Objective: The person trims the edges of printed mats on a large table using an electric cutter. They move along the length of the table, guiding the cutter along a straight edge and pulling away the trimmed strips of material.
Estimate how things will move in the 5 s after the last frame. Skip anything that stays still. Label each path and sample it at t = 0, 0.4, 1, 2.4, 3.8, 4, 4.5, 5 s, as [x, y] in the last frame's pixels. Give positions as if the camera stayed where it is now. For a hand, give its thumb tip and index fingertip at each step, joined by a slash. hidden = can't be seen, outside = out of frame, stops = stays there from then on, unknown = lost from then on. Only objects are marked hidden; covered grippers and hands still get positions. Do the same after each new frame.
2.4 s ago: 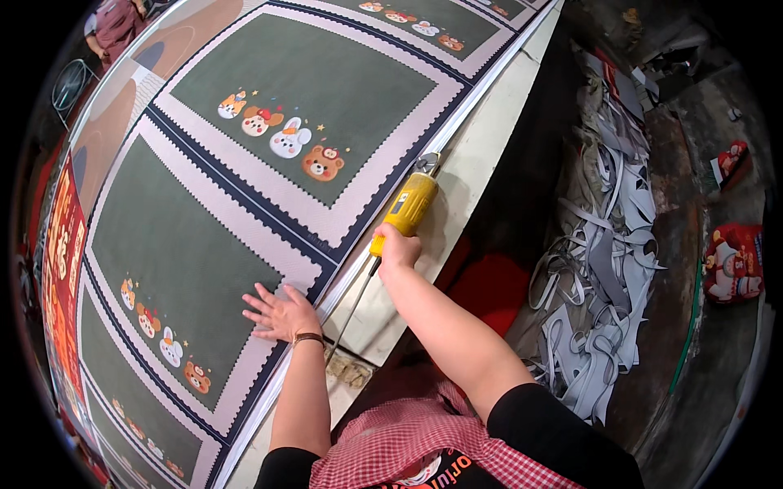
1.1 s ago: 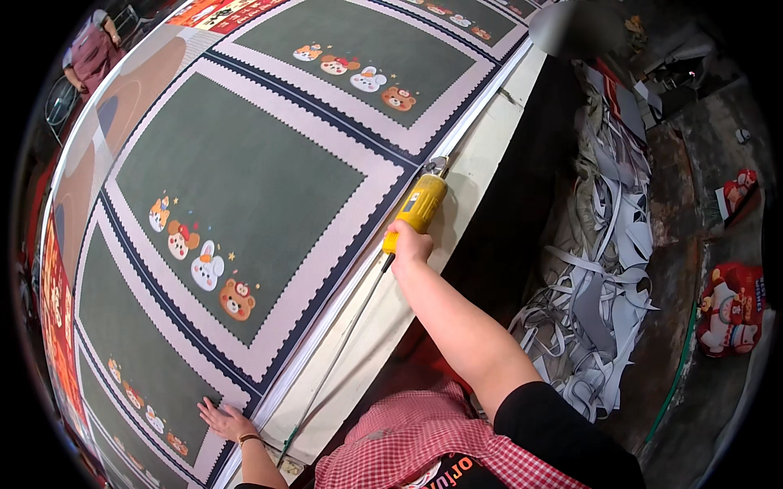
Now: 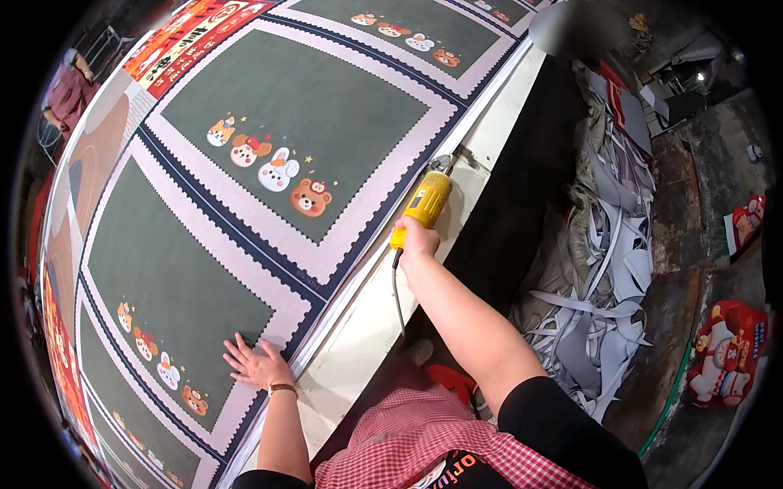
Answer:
yellow electric rotary cutter: [425, 202] [446, 171] [473, 134] [513, 75] [533, 43] [536, 42] [539, 35] [543, 30]
right hand: [398, 220]/[404, 222] [422, 187]/[427, 191] [452, 148]/[458, 151] [501, 80]/[503, 84] [524, 45]/[526, 50] [528, 44]/[529, 48] [532, 37]/[533, 41] [536, 30]/[538, 35]

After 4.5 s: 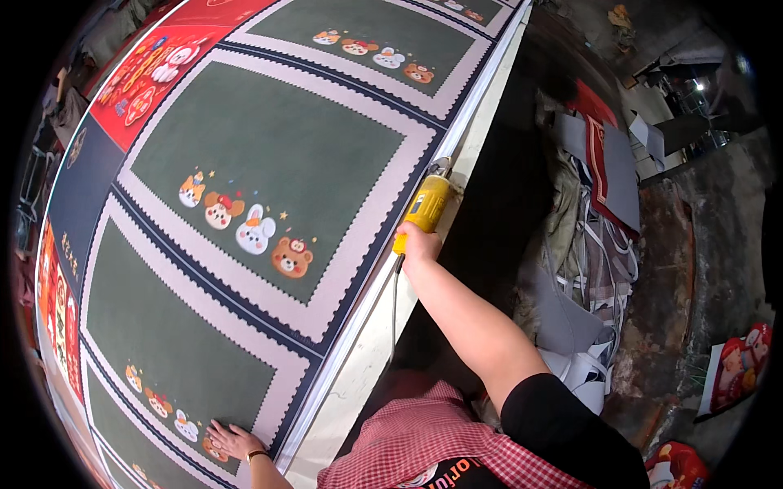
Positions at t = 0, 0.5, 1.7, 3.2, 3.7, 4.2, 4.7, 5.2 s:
yellow electric rotary cutter: [426, 205] [447, 164] [487, 88] [508, 47] [513, 39] [515, 32] [519, 28] [520, 22]
left hand: [227, 425]/[211, 422] [306, 247]/[279, 243] [293, 261]/[268, 263] [388, 103]/[365, 104] [380, 111]/[355, 116] [434, 40]/[419, 35] unknown
right hand: [401, 227]/[409, 227] [425, 180]/[432, 183] [472, 96]/[474, 101] [498, 50]/[501, 55] [504, 42]/[507, 47] [506, 34]/[508, 38] [511, 30]/[513, 34] [513, 24]/[516, 28]

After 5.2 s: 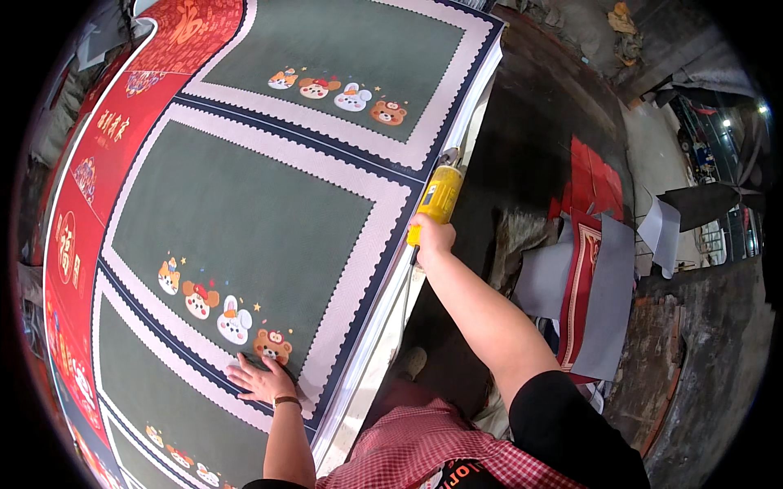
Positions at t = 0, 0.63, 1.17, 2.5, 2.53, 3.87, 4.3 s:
yellow electric rotary cutter: [438, 197] [456, 152] [465, 131] [482, 107] [482, 106] [502, 80] [527, 78]
right hand: [414, 219]/[425, 218] [434, 173]/[441, 174] [443, 152]/[452, 154] [462, 132]/[473, 134] [462, 130]/[473, 133] [486, 100]/[499, 100] [516, 98]/[513, 95]

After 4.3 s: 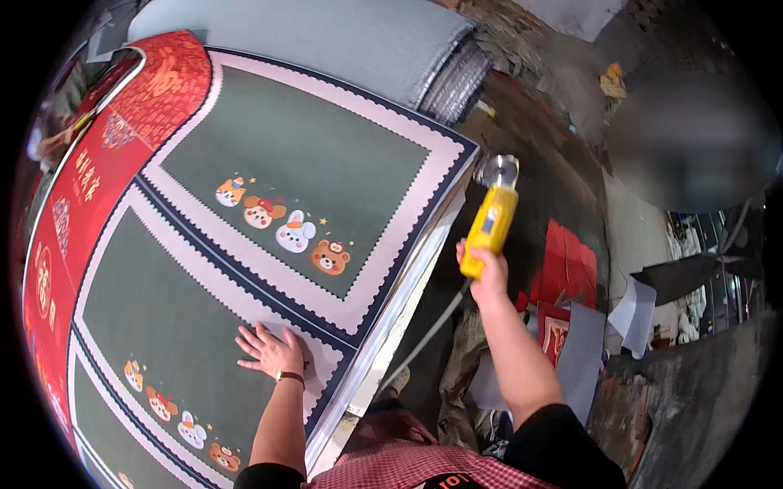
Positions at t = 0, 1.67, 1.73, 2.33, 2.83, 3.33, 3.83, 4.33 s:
yellow electric rotary cutter: [492, 220] [285, 322] [276, 320] [304, 437] stops
long white-grey mat edge strip: [382, 330] outside outside hidden hidden outside outside hidden
left hand: [283, 333]/[256, 325] outside outside outside unknown
right hand: [473, 251]/[472, 239] [292, 313]/[290, 298] [279, 315]/[277, 297] outside outside [571, 287]/[567, 317] outside outside

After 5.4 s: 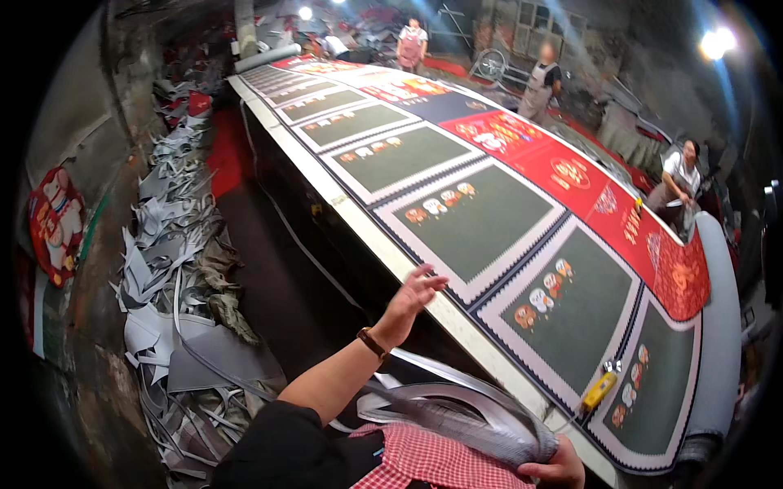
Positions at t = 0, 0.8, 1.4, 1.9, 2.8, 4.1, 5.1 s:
long white-grey mat edge strip: [459, 418] [602, 440] [521, 402] [595, 393] [616, 398] [502, 402] [550, 355]
left hand: [433, 290]/[444, 275] [387, 337]/[384, 330] [399, 382]/[405, 364] [400, 366]/[413, 345] [224, 293]/[223, 293] [439, 375]/[465, 342] [495, 329]/[526, 302]
right hand: [525, 468]/[517, 459] [694, 444]/[678, 447] [637, 433]/[626, 406] [627, 381]/[626, 374] [729, 386]/[727, 373] [594, 441]/[580, 360] [596, 374]/[587, 317]

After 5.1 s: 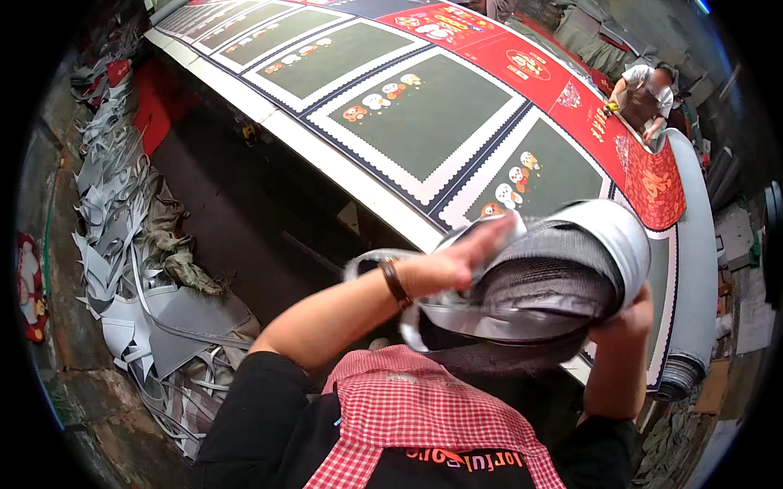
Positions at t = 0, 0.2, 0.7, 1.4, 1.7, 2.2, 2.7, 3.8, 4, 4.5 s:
yellow electric rotary cutter: [576, 286] [576, 286] [576, 286] [576, 286] [579, 296] [597, 292] [581, 365] [581, 350] [584, 343] [591, 321]
long white-grey mat edge strip: [538, 287] [514, 286] [145, 357] hidden hidden hidden hidden hidden hidden hidden
left hand: [464, 255]/[498, 210] [477, 379]/[531, 321] [157, 368]/[153, 346] [381, 374]/[383, 359] [391, 333]/[390, 319] [487, 314]/[498, 306] [506, 314]/[525, 314] [510, 312]/[527, 314] [516, 308]/[531, 298] [528, 249]/[526, 220]
right hand: [600, 322]/[587, 243] [567, 281]/[544, 230] [513, 291]/[511, 280] [557, 320]/[560, 330] [546, 308]/[547, 315] [572, 309]/[557, 304] [533, 400]/[541, 394] [533, 390]/[549, 384] [537, 382]/[553, 376] [547, 359]/[559, 355]

